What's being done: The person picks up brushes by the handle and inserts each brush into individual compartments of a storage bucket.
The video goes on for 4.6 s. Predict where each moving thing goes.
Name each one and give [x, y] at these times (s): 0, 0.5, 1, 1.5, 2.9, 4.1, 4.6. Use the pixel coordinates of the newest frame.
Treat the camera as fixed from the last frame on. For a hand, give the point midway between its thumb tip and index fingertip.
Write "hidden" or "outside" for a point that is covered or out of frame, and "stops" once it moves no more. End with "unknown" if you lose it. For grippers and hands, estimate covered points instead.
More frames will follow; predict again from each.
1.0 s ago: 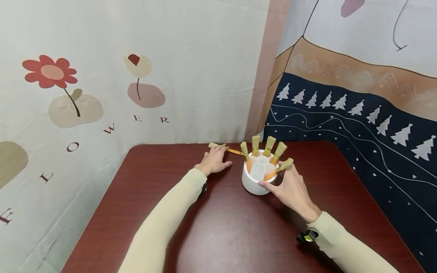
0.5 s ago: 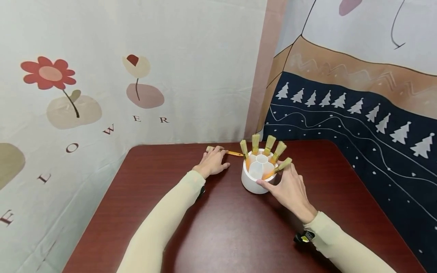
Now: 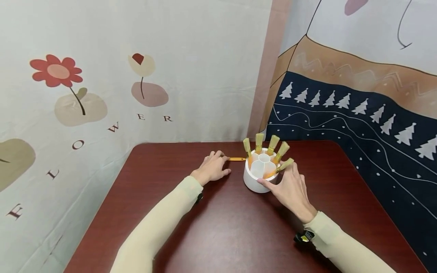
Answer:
orange-handled paintbrush: [231, 159] [226, 163] [225, 166] [224, 170] [220, 174] [221, 166] [219, 158]
left hand: [224, 165] [218, 163] [213, 168] [212, 172] [208, 176] [214, 168] [214, 159]

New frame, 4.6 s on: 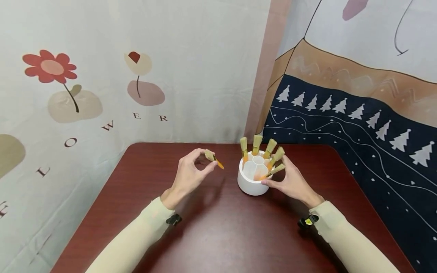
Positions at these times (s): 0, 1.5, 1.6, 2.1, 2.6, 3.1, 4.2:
orange-handled paintbrush: [214, 159] [232, 156] [232, 156] [238, 158] [239, 160] [238, 160] hidden
left hand: [209, 160] [226, 157] [227, 156] [234, 158] stops

